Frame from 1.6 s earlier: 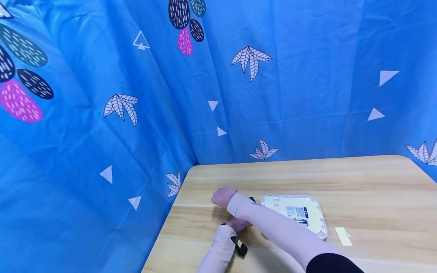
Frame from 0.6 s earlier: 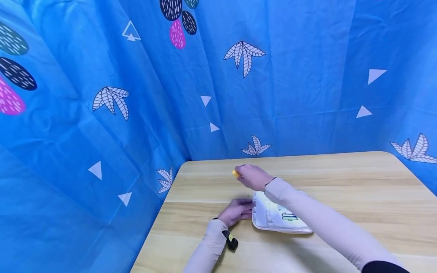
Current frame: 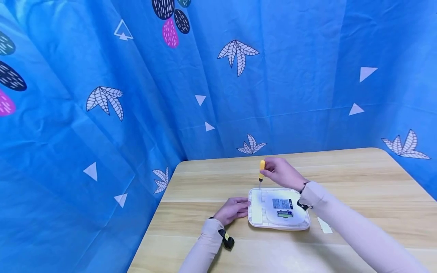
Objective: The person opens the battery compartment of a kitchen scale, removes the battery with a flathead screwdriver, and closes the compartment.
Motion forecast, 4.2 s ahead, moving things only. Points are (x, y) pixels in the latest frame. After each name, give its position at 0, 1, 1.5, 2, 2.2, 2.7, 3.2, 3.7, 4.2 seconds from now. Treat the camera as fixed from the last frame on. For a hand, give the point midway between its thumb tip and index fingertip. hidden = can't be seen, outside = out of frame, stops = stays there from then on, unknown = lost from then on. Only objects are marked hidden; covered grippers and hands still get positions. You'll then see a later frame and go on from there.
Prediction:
yellow-handled screwdriver: (261, 177) (300, 191) (302, 196) (302, 198) (302, 198) (300, 199) (308, 199) (310, 200) (311, 200)
right hand: (258, 173) (300, 188) (302, 193) (302, 196) (302, 196) (301, 198) (311, 197) stops

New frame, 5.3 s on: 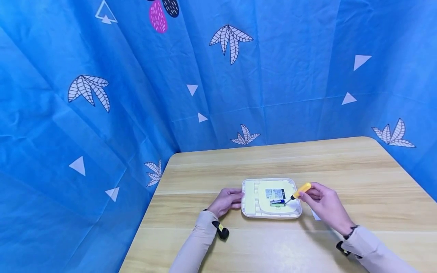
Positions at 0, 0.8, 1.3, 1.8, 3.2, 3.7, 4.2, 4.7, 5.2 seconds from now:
yellow-handled screwdriver: (298, 193) (292, 194) (302, 195) (304, 195) (334, 183) (341, 179) (339, 178) (333, 183) (326, 190)
right hand: (298, 194) (290, 199) (304, 194) (306, 195) (338, 183) (342, 180) (337, 183) (331, 185) (327, 191)

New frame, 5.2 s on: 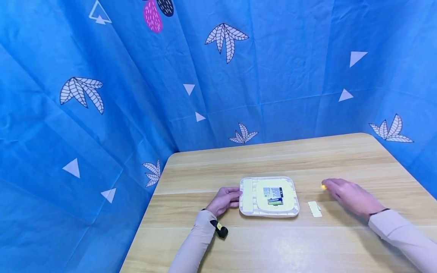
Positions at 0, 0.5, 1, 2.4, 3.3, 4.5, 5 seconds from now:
right hand: (325, 188) (322, 195) (321, 197) (320, 195) (279, 202) stops

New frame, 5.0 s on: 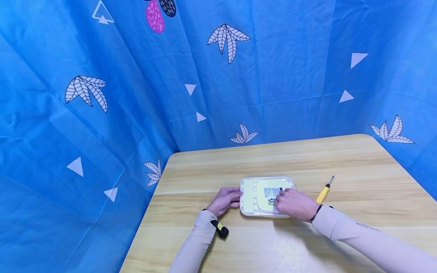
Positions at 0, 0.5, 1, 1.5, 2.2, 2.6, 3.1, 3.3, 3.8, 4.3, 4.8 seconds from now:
green battery: (272, 203) (272, 203) (273, 202) (275, 202) (279, 202) (284, 200) (289, 192) (292, 185) (298, 171) (304, 165) (309, 166)
right hand: (280, 205) (280, 205) (282, 203) (282, 202) (285, 200) (290, 198) (295, 193) (296, 188) (302, 174) (307, 169) (312, 169)

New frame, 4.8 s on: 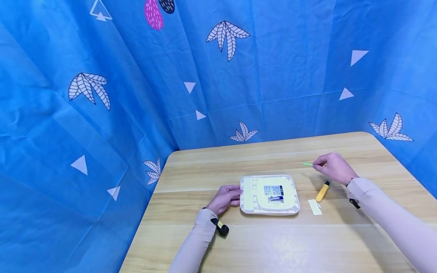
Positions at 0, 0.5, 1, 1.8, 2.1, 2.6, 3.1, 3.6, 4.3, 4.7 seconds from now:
green battery: (309, 164) (313, 168) (317, 171) stops
right hand: (312, 167) (315, 170) (320, 175) (322, 178) (318, 177) (298, 179) (283, 194) (281, 200) stops

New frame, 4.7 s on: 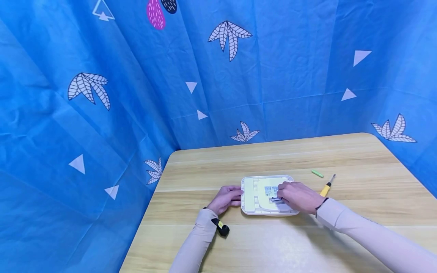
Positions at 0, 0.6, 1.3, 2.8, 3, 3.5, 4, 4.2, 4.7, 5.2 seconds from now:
dark blue battery: (277, 199) (284, 198) (300, 185) (312, 179) stops
right hand: (280, 201) (289, 199) (305, 190) (315, 184) (314, 184) (315, 184) (313, 185) (312, 188) (317, 207) (318, 212)

